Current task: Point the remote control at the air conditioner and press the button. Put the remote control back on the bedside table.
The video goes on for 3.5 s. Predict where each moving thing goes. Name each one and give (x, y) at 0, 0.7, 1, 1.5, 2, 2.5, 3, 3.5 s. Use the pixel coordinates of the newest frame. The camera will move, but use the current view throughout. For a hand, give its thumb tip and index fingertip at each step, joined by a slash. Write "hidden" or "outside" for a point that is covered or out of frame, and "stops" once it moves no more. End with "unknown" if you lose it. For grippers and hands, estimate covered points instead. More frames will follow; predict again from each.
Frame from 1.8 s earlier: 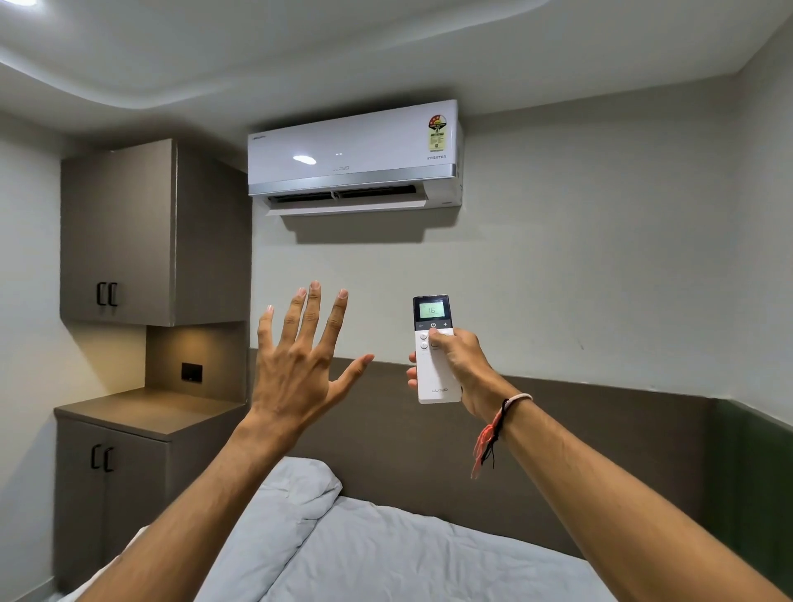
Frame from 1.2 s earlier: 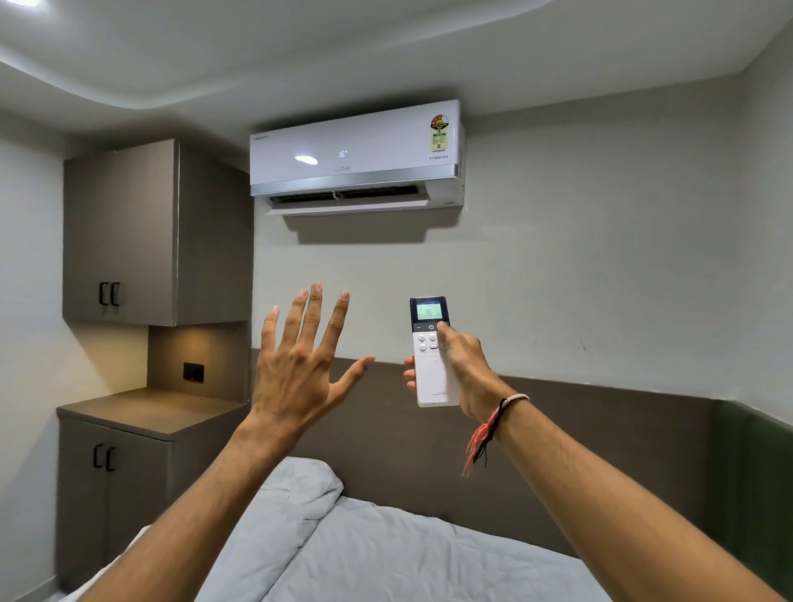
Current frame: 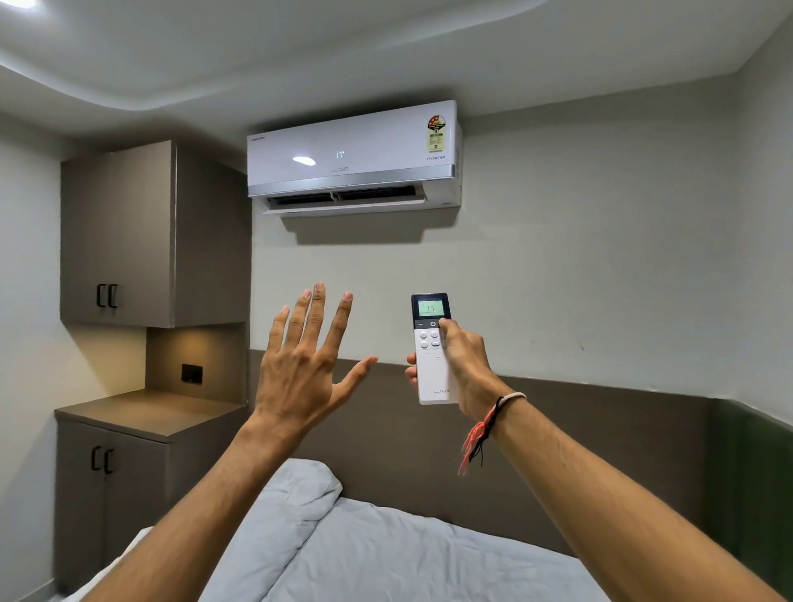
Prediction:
white and black remote control: (435, 349) (436, 348) (438, 347) (453, 353) (539, 427) outside outside outside
left hand: (373, 358)/(344, 299) (375, 357)/(346, 296) (375, 355)/(346, 295) (389, 363)/(361, 303) (469, 431)/(443, 377) outside outside outside
right hand: (439, 324)/(422, 344) (441, 323)/(424, 343) (425, 325)/(424, 341) (426, 357)/(454, 336) (513, 423)/(531, 410) outside outside outside

